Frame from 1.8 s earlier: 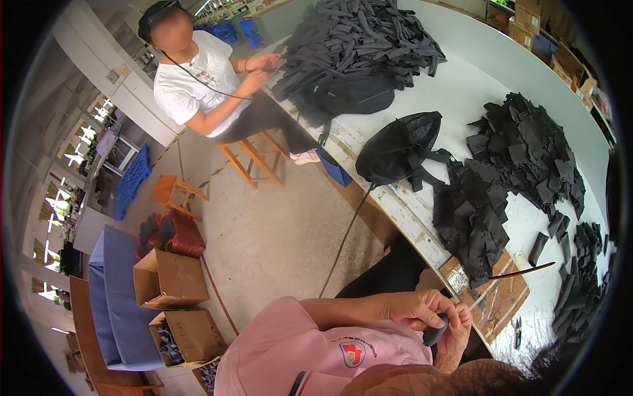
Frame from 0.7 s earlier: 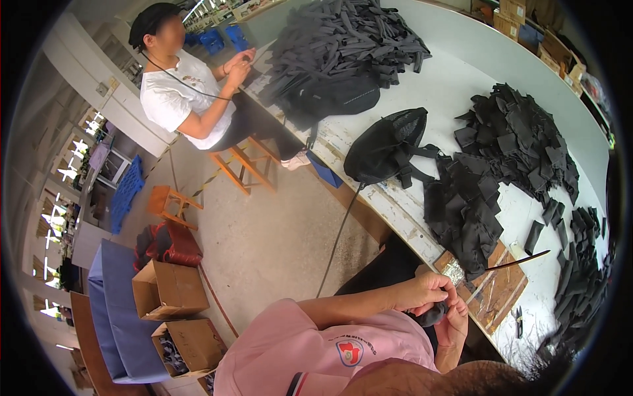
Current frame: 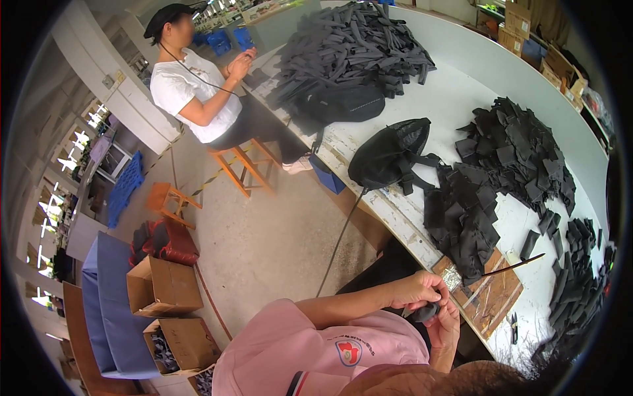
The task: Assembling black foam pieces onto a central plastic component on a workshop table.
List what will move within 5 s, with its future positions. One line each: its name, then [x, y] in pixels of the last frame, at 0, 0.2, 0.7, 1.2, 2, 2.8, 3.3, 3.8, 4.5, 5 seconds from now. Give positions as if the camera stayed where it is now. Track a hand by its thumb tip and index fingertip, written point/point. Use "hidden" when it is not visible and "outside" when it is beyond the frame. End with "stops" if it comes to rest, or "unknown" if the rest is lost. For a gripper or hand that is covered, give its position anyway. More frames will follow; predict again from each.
black fabric sleeve piece: [424, 313] [431, 313] [427, 306] [424, 310] [500, 298] [511, 265] [522, 265] stops
left hand: [441, 298]/[444, 299] [442, 299]/[445, 299] [435, 293]/[438, 296] [433, 297]/[436, 300] [506, 276]/[514, 276] [505, 261]/[511, 259] [520, 257]/[527, 249] [520, 267]/[524, 259] [532, 266]/[535, 260] [532, 258]/[535, 254]

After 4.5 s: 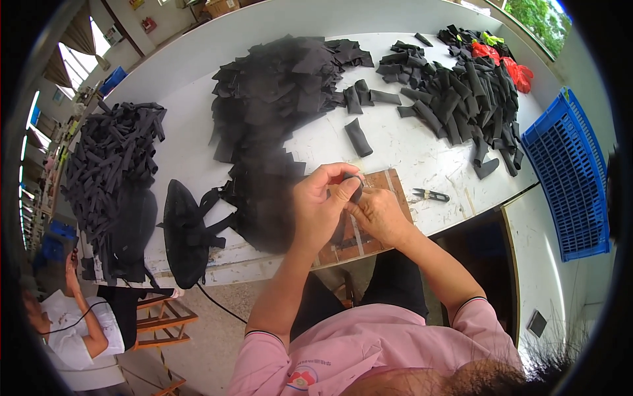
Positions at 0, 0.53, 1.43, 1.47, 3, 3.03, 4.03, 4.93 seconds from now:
black fabric sleeve piece: [353, 188] [349, 188] [332, 193] [332, 194] hidden hidden hidden hidden
black fabric sleeve piece: hidden hidden hidden hidden hidden hidden [354, 245] [343, 263]
left hand: [357, 181]/[356, 170] [346, 178]/[347, 168] [329, 177]/[331, 169] [331, 179]/[332, 171] [275, 167]/[269, 165] [271, 167]/[264, 166] [330, 269]/[328, 259] [339, 262]/[334, 262]
right hand: [344, 208]/[352, 205] [342, 206]/[353, 200] [341, 204]/[358, 201] [340, 205]/[357, 202] [359, 245]/[357, 258] [354, 250]/[352, 262] [351, 253]/[345, 246] [344, 273]/[349, 262]

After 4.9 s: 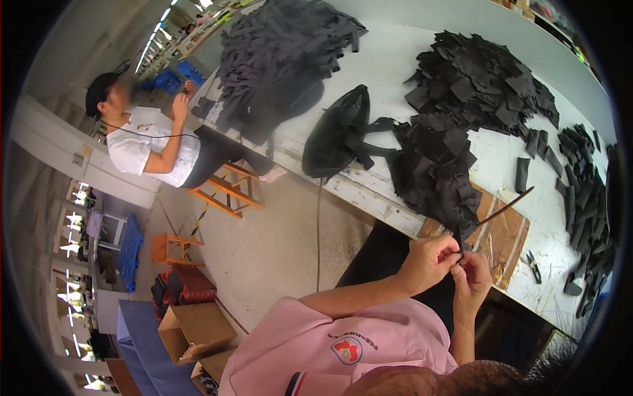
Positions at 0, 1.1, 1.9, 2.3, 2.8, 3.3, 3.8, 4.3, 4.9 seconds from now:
black fabric sleeve piece: [459, 256] [466, 249] [469, 262] [469, 257] [457, 263] [521, 196] [521, 206] [498, 189] [509, 191]
left hand: [457, 254]/[455, 250] [450, 253]/[451, 248] [464, 271]/[477, 248] [462, 255]/[470, 247] [452, 259]/[455, 246] [507, 175]/[526, 171] [513, 198]/[516, 184] [486, 173]/[499, 177] [502, 189]/[507, 180]
right hand: [453, 265]/[462, 260] [466, 258]/[464, 258] [483, 260]/[475, 255] [476, 257]/[475, 261] [467, 258]/[463, 264] [536, 183]/[525, 196] [520, 186]/[510, 194] [509, 185]/[502, 200] [516, 199]/[519, 200]

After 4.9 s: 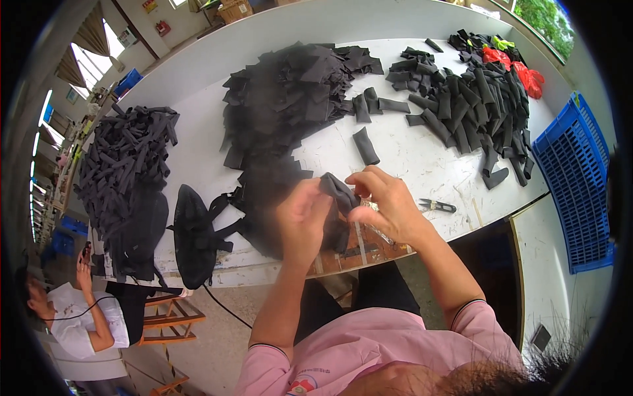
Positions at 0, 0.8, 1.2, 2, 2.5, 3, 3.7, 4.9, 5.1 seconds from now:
black fabric sleeve piece: [339, 194] [346, 197] [348, 200] [323, 192] [337, 201] [342, 205] [430, 145] [428, 154] [428, 154]
left hand: [331, 198]/[331, 186] [362, 203]/[359, 200] [360, 201]/[357, 183] [291, 183]/[304, 173] [341, 197]/[344, 181] [340, 195]/[346, 185] [320, 233]/[320, 232] [269, 255]/[268, 254] [269, 253]/[268, 252]
right hand: [349, 198]/[360, 189] [347, 216]/[353, 214] [345, 218]/[352, 215] [339, 212]/[359, 207] [344, 217]/[362, 216] [343, 217]/[359, 216] [381, 175]/[387, 172] [388, 177]/[389, 168] [386, 176]/[388, 168]

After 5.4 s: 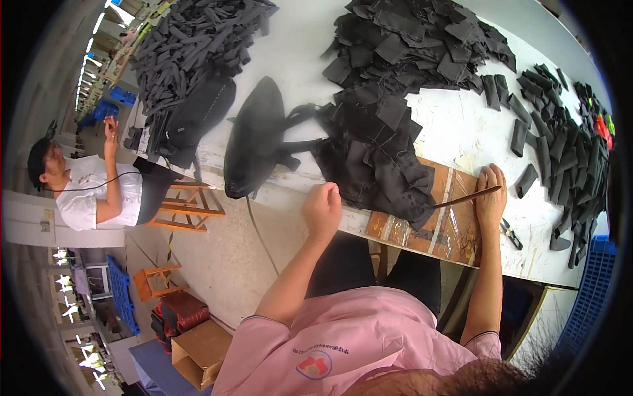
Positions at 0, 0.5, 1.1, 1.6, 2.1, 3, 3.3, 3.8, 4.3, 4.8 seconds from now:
black fabric sleeve piece: hidden hidden hidden hidden hidden [329, 190] [401, 232] [420, 261] [412, 232] [409, 240]
left hand: [335, 189]/[334, 187] [250, 386]/[227, 383] unknown
right hand: [485, 176]/[488, 170] [483, 173]/[486, 167] [485, 176]/[488, 170] [483, 172]/[486, 169] [483, 176]/[487, 171] [502, 179]/[505, 175] [461, 236]/[454, 241] [413, 271]/[425, 263] [414, 267]/[419, 260] [415, 257]/[412, 260]

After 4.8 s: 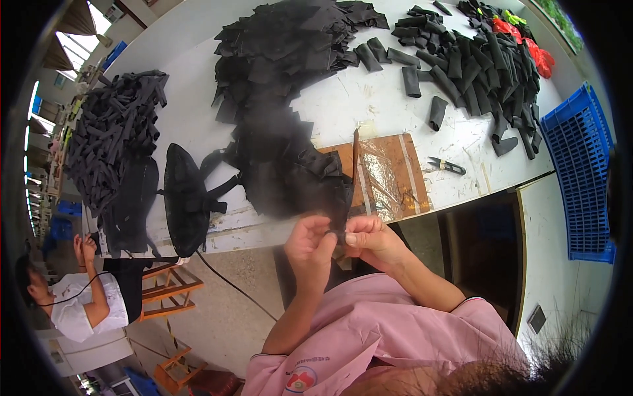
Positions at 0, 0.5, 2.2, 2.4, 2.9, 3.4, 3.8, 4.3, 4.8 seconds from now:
black fabric sleeve piece: [337, 224] [349, 265] [347, 134] [349, 154] [351, 153] [339, 155] [363, 155] [338, 156] [341, 157]
left hand: [331, 233]/[324, 220] [340, 272]/[350, 237] [327, 133]/[329, 133] [336, 154]/[338, 151] [343, 155]/[338, 139] [328, 159]/[325, 142] [377, 160]/[376, 153] [301, 134]/[312, 126] [325, 135]/[331, 130]
right hand: [349, 234]/[349, 239] [348, 240]/[349, 248] [355, 128]/[355, 146] [358, 146]/[359, 165] [356, 146]/[354, 160] [352, 169]/[369, 163] [359, 175]/[363, 173] [352, 169]/[366, 165] [351, 168]/[364, 170]

